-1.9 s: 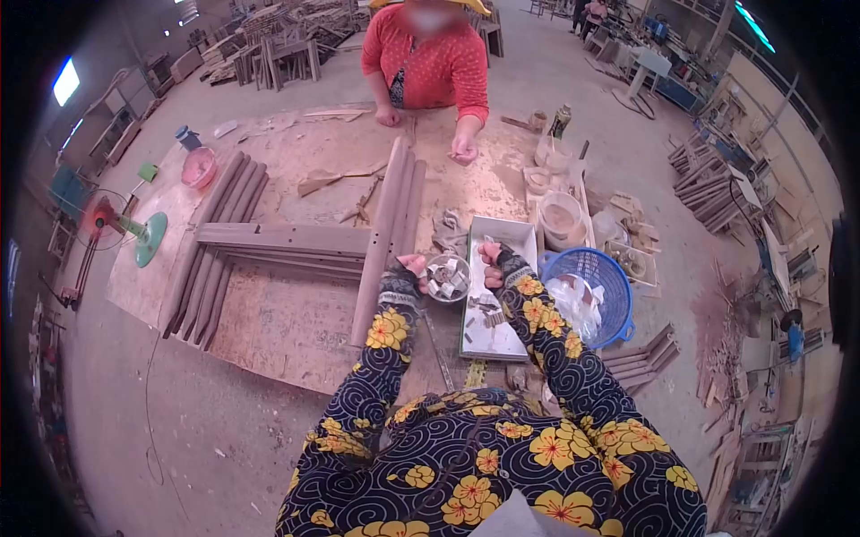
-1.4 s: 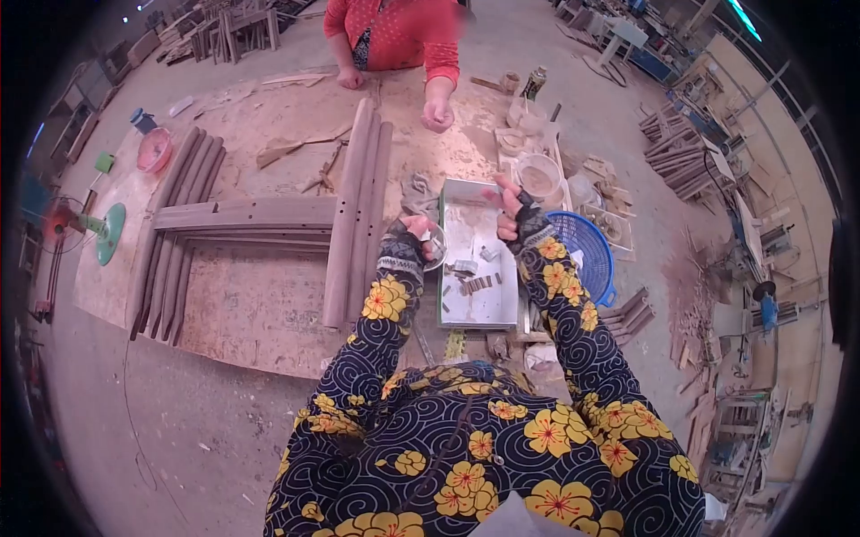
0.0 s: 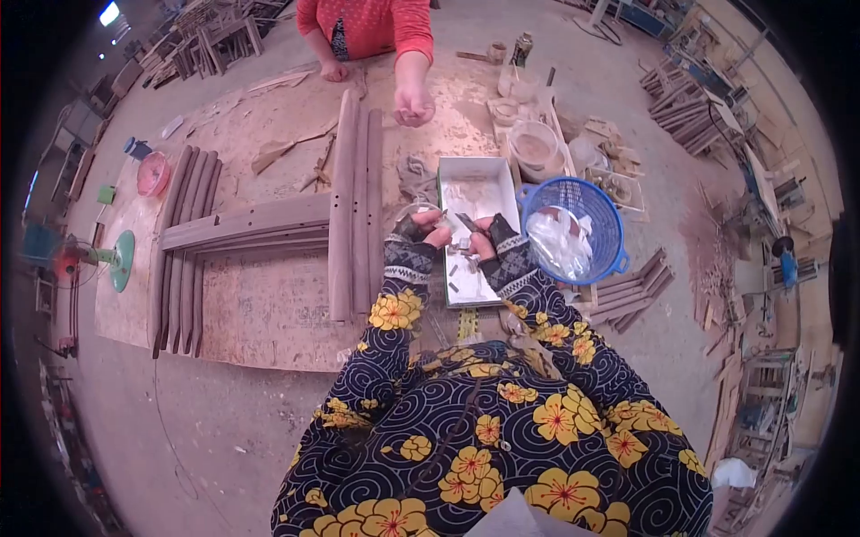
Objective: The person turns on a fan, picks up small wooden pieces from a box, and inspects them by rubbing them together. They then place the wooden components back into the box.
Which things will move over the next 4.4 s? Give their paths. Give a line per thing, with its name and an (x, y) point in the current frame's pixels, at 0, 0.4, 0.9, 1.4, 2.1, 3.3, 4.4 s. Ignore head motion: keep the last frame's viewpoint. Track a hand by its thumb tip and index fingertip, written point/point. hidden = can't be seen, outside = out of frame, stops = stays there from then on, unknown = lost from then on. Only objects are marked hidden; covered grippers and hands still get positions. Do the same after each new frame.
small metal knife: (466, 222) (464, 227) (456, 231) (474, 253) (463, 235) (468, 239) (457, 240)
left hand: (443, 232)/(437, 215) (455, 237)/(443, 225) (450, 237)/(441, 230) (448, 226)/(440, 220) (452, 240)/(444, 234) (470, 262)/(463, 255) (449, 243)/(444, 239)
right hand: (478, 237)/(477, 232) (477, 240)/(478, 236) (461, 244)/(463, 238) (485, 265)/(483, 255) (474, 249)/(474, 243) (473, 253)/(476, 242) (470, 260)/(468, 241)

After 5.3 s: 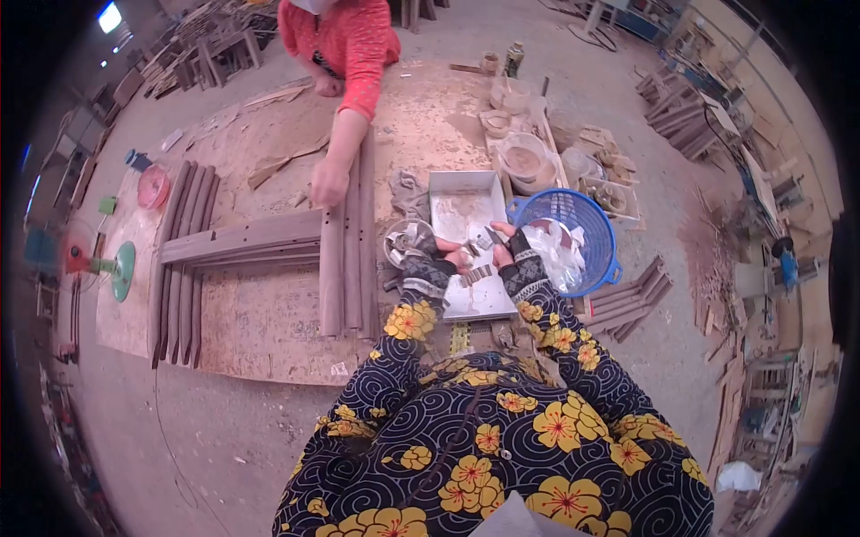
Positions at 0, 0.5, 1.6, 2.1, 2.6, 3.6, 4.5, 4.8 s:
small metal knife: (492, 235) (477, 251) hidden hidden (518, 257) (472, 257) (492, 305) (513, 266)
taped bundle of wooden plugs: hidden hidden hidden hidden (479, 262) (468, 263) (468, 248) (475, 263)
left hand: (460, 253)/(455, 249) (462, 268)/(461, 263) (493, 261)/(495, 247) (473, 282)/(469, 266) (481, 275)/(485, 268) (460, 262)/(457, 249) (457, 251)/(456, 240) (464, 267)/(465, 256)
right hand: (503, 249)/(498, 226) (486, 257)/(485, 271) (517, 303)/(515, 299) (474, 307)/(471, 301) (517, 277)/(516, 262) (482, 268)/(480, 259) (491, 282)/(488, 275) (523, 279)/(520, 264)

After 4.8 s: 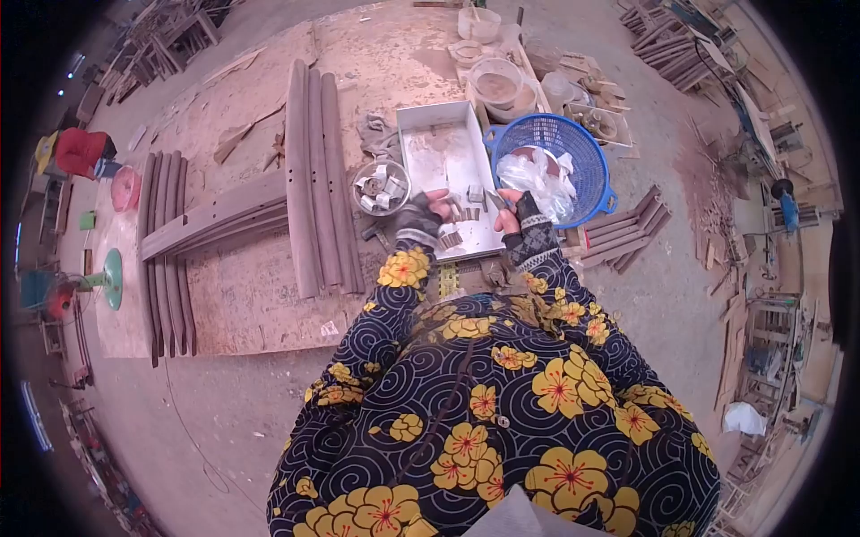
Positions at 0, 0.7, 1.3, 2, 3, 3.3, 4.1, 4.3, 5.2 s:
small metal knife: (494, 200) (497, 223) (472, 203) (457, 197) (476, 229) (484, 203) (453, 197) (453, 202) hidden
taped bundle of wooden plugs: hidden hidden (455, 203) (444, 200) (440, 189) (446, 188) (445, 199) (443, 197) hidden
left hand: (443, 205)/(443, 194) (380, 188)/(364, 176) (442, 201)/(448, 184) (450, 205)/(442, 191) (434, 192)/(427, 182) (433, 191)/(441, 183) (443, 202)/(434, 179) (443, 203)/(434, 184) (446, 214)/(439, 196)
right hand: (507, 213)/(502, 197) (508, 234)/(502, 217) (485, 216)/(481, 205) (473, 212)/(469, 201) (467, 215)/(463, 206) (494, 217)/(491, 208) (471, 215)/(465, 202) (471, 220)/(466, 208) (561, 230)/(564, 227)

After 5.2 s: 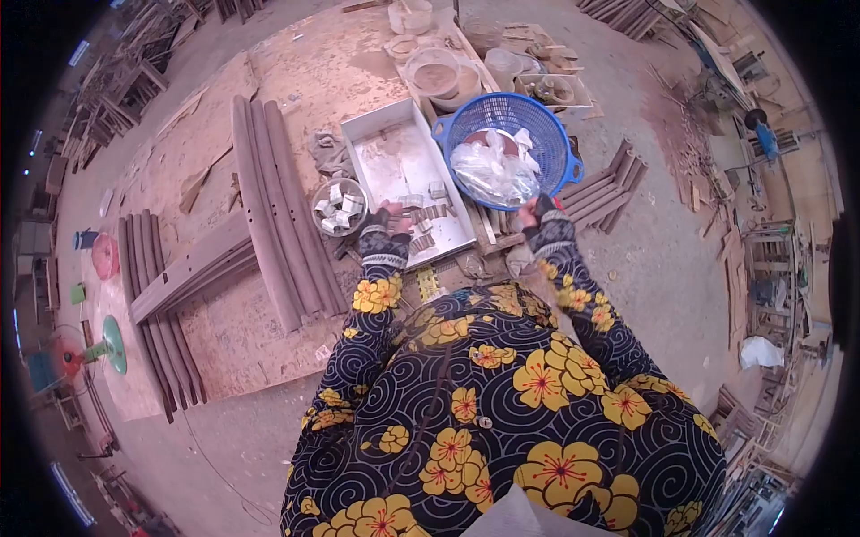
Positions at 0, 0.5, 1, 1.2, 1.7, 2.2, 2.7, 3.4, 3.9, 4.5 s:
small metal knife: hidden hidden hidden hidden (401, 200) (376, 218) (361, 224) (407, 225) (455, 220) (425, 213)
taped bundle of wooden plugs: hidden hidden hidden (339, 185) (361, 213) (372, 218) (362, 219) (372, 196) hidden hidden
left hand: (404, 221)/(394, 205) (305, 219)/(299, 211) (356, 196)/(346, 189) (343, 196)/(328, 180) (353, 223)/(350, 200) (364, 224)/(357, 199) (372, 225)/(363, 206) (363, 207)/(361, 198) (355, 221)/(342, 207) (376, 220)/(374, 205)
right hand: (525, 213)/(528, 209) (513, 201)/(517, 193) (515, 202)/(518, 193) (511, 192)/(514, 186) (413, 213)/(412, 203) (385, 229)/(390, 218) (368, 236)/(367, 224) (400, 231)/(399, 216) (462, 226)/(465, 209) (436, 221)/(437, 206)

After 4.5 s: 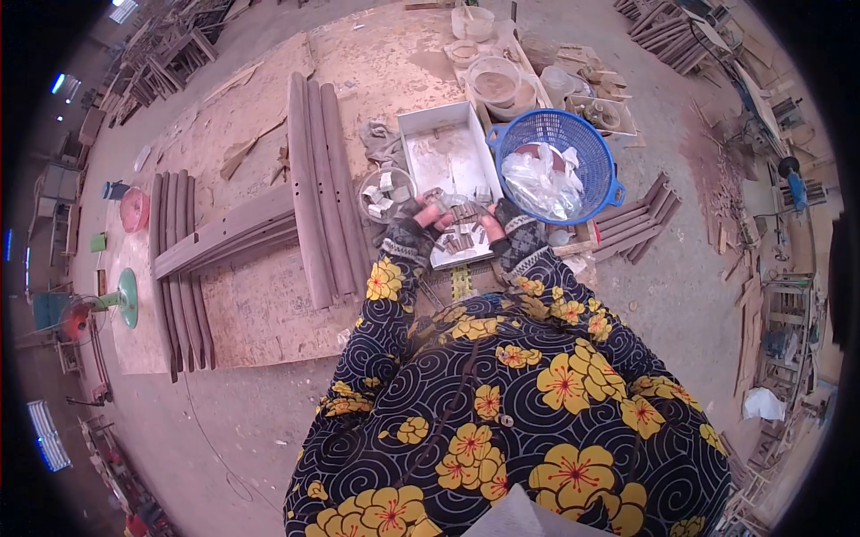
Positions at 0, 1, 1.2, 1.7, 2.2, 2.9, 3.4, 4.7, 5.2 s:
small metal knife: (478, 209) (451, 202) hidden hidden hidden hidden hidden (439, 192) (446, 207)
left hand: (429, 209)/(428, 196) (438, 201)/(434, 191) (430, 195)/(426, 186) (448, 188)/(436, 178) (361, 188)/(348, 180) (349, 202)/(339, 194) (391, 188)/(384, 169) (431, 204)/(420, 186) (433, 206)/(418, 192)
right hand: (488, 218)/(490, 205) (453, 218)/(449, 195) (460, 216)/(458, 201) (511, 228)/(515, 219) (586, 185)/(593, 178) (572, 178)/(578, 169) (624, 134)/(632, 129) (443, 203)/(444, 194) (447, 220)/(448, 205)

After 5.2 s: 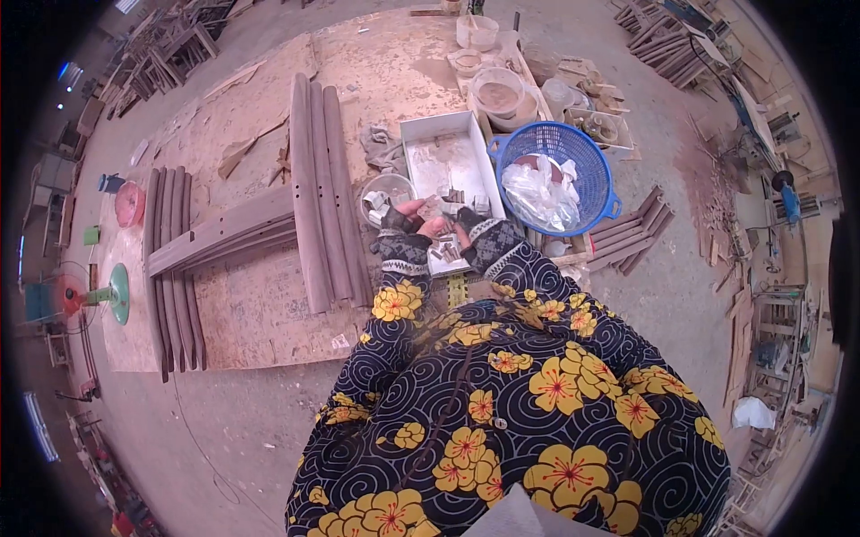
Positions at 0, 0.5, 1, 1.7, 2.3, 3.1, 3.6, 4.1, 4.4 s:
small metal knife: (449, 217) hidden hidden (482, 250) (453, 223) (456, 226) (483, 242) (462, 218) hidden
taped bundle of wooden plugs: (431, 208) (450, 216) hidden hidden hidden hidden hidden hidden hidden
taped bundle of wooden plugs: hidden hidden hidden (422, 209) (443, 225) (449, 219) (444, 209) stops
left hand: (437, 217)/(423, 201) (441, 215)/(431, 199) (406, 219)/(394, 210) (417, 218)/(417, 203) (450, 233)/(444, 218) (447, 224)/(445, 214) (441, 212)/(439, 212) (452, 222)/(450, 214) (443, 215)/(442, 207)
right hand: (450, 231)/(451, 216) (507, 261)/(511, 249) (498, 268)/(502, 260) (491, 264)/(491, 249) (460, 233)/(455, 221) (448, 237)/(443, 221) (486, 246)/(485, 233) (455, 233)/(448, 220) (468, 255)/(464, 244)

